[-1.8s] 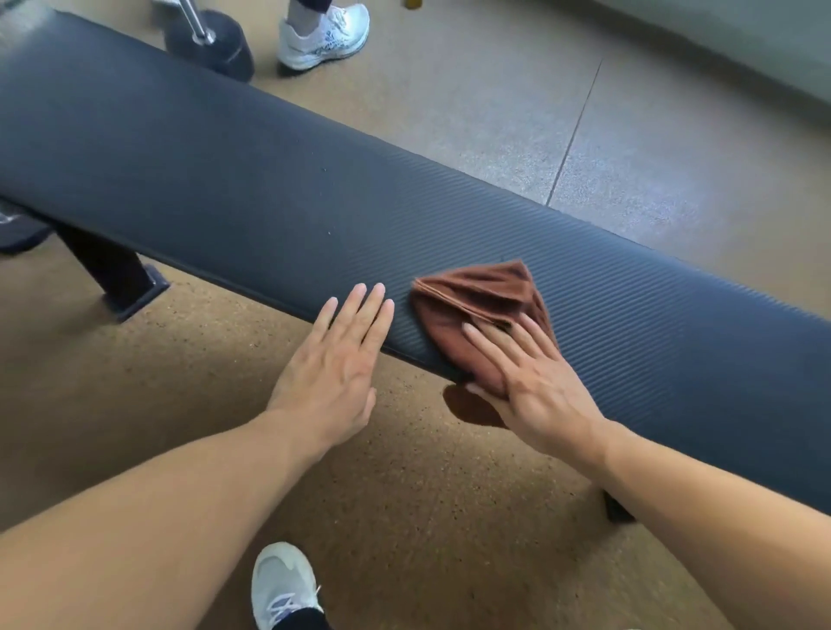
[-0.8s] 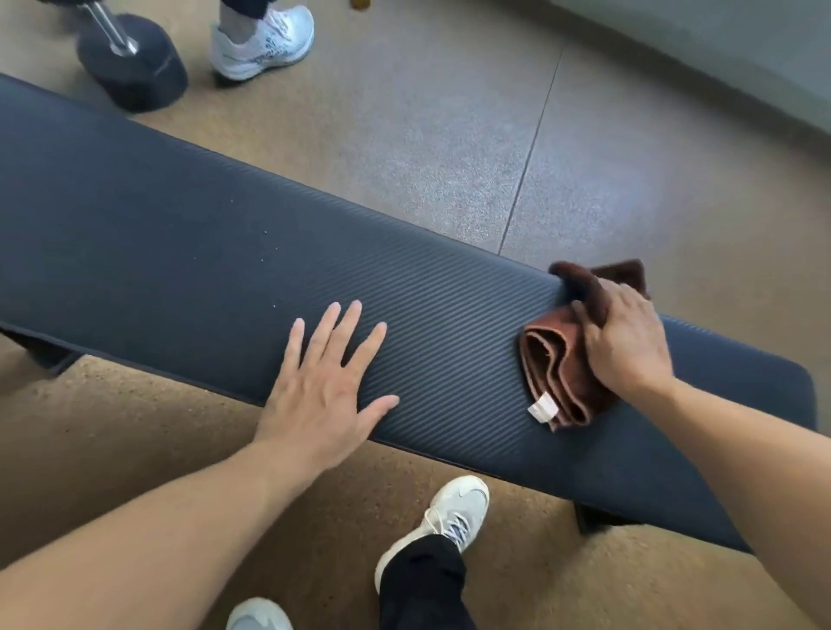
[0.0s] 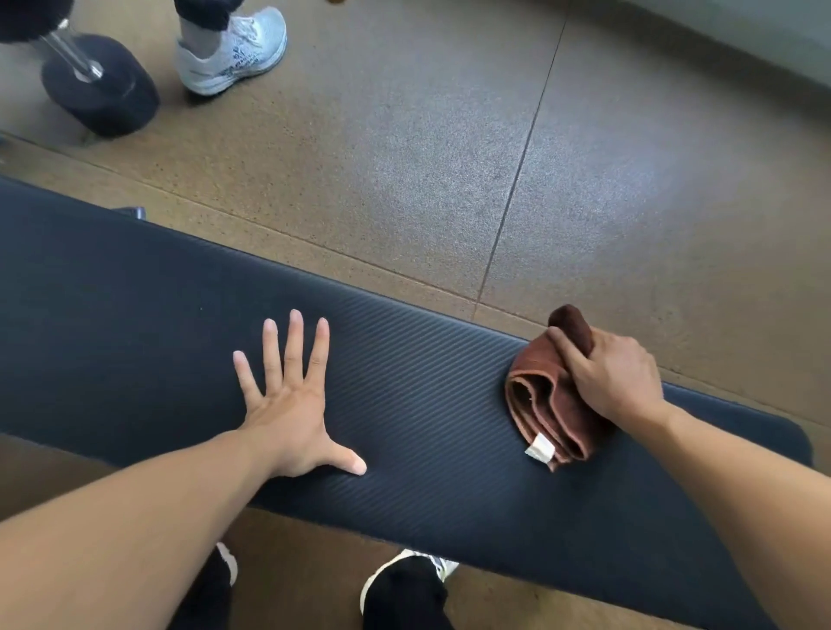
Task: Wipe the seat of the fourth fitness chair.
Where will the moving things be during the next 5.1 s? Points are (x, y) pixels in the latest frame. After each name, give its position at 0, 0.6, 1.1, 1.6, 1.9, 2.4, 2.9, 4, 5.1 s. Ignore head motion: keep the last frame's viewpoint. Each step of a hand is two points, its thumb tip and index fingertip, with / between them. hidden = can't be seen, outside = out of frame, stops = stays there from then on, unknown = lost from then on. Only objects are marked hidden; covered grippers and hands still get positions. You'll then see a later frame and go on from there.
brown towel: (558, 390) (267, 324) (190, 302) (166, 301) (72, 264) (154, 376) outside outside outside
left hand: (377, 471)/(313, 321) (148, 424)/(141, 320) (81, 395)/(17, 274) (35, 401)/outside (33, 385)/outside (41, 385)/outside (51, 541)/outside outside outside
right hand: (551, 326)/(565, 345) (214, 260)/(243, 243) (142, 326)/(154, 271) (131, 333)/(142, 280) (10, 212)/(19, 160) (155, 450)/(109, 397) outside (27, 426)/outside outside

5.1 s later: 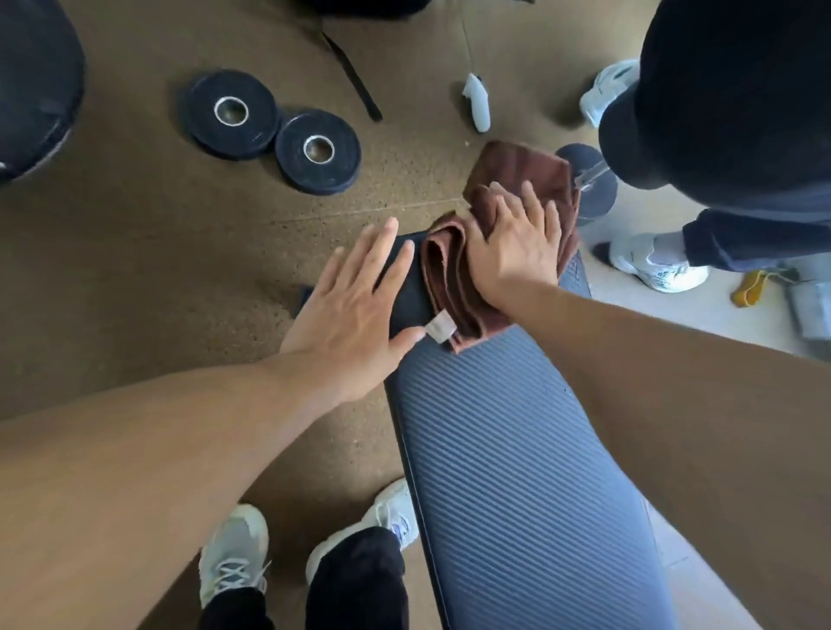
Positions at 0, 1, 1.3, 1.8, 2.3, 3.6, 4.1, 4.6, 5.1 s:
brown towel: (493, 247) (537, 276) (542, 304) (569, 366) (553, 360) (656, 629) outside outside (463, 613)
left hand: (425, 319)/(405, 229) (496, 388)/(477, 222) (498, 387)/(476, 220) (493, 399)/(487, 231) (485, 409)/(518, 247) (592, 554)/(642, 388) (558, 595)/(612, 499) outside outside
right hand: (468, 211)/(486, 190) (551, 223)/(553, 206) (572, 236)/(565, 245) (590, 320)/(594, 341) (580, 291)/(578, 282) (659, 560)/(651, 524) outside/(673, 605) outside (438, 623)/(417, 559)

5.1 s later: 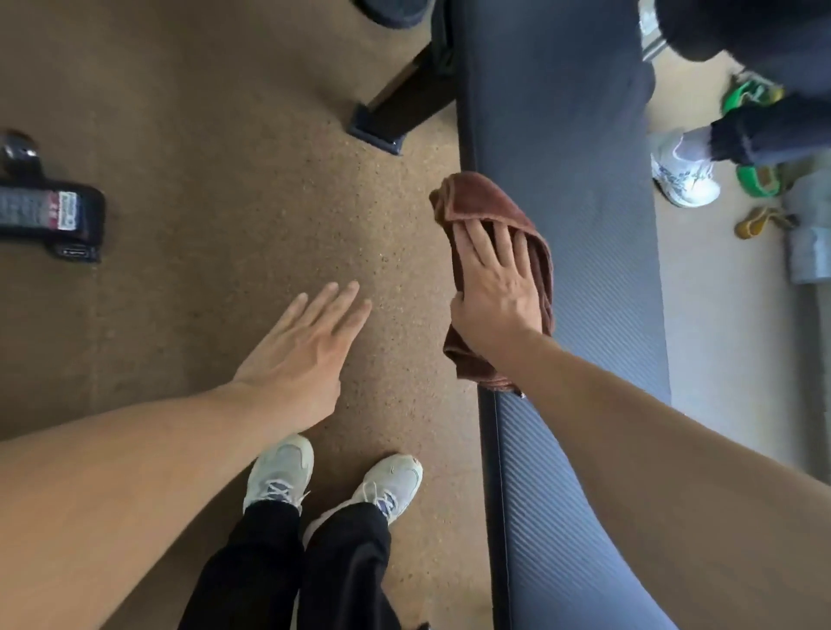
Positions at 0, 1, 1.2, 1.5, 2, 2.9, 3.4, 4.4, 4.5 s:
brown towel: (493, 273) (472, 58) (472, 9) (489, 72) (526, 490) outside outside outside outside
left hand: (338, 364)/(364, 284) (348, 97)/(338, 45) (356, 126)/(347, 71) (386, 191)/(410, 124) (421, 480)/(419, 404) outside/(546, 613) outside (648, 628)/(633, 554) outside/(634, 554)
right hand: (468, 286)/(464, 216) (450, 61)/outside (438, 14)/outside (466, 111)/(475, 18) (491, 540)/(517, 478) outside outside outside outside/(691, 590)

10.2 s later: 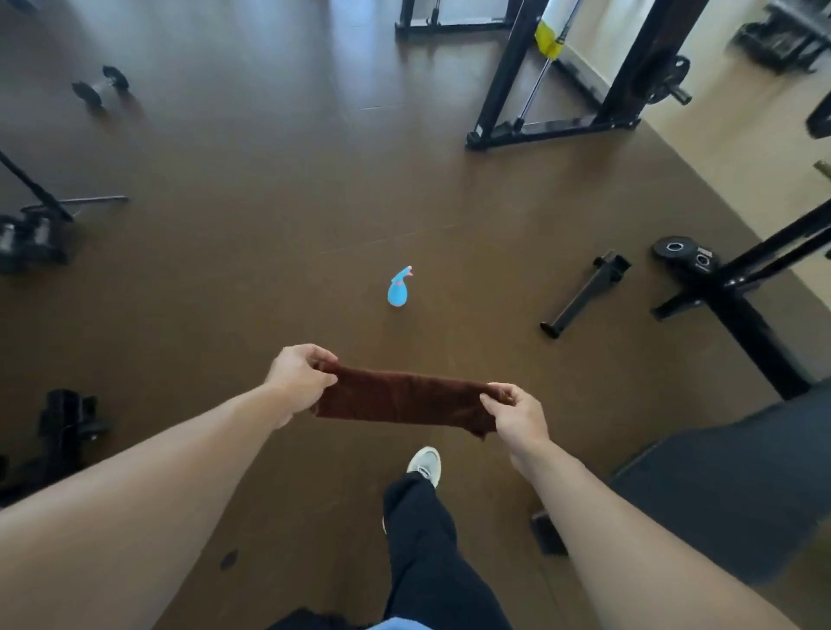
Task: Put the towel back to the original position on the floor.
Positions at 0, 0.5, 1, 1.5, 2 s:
brown towel: (405, 399) (408, 245) (402, 250) (406, 265) (401, 265)
left hand: (333, 375)/(336, 359) (368, 215)/(362, 203) (381, 224)/(384, 216) (390, 241)/(392, 232) (381, 261)/(379, 251)
right hand: (482, 397)/(482, 392) (447, 266)/(450, 264) (422, 271)/(425, 270) (421, 287)/(423, 284) (410, 270)/(410, 267)

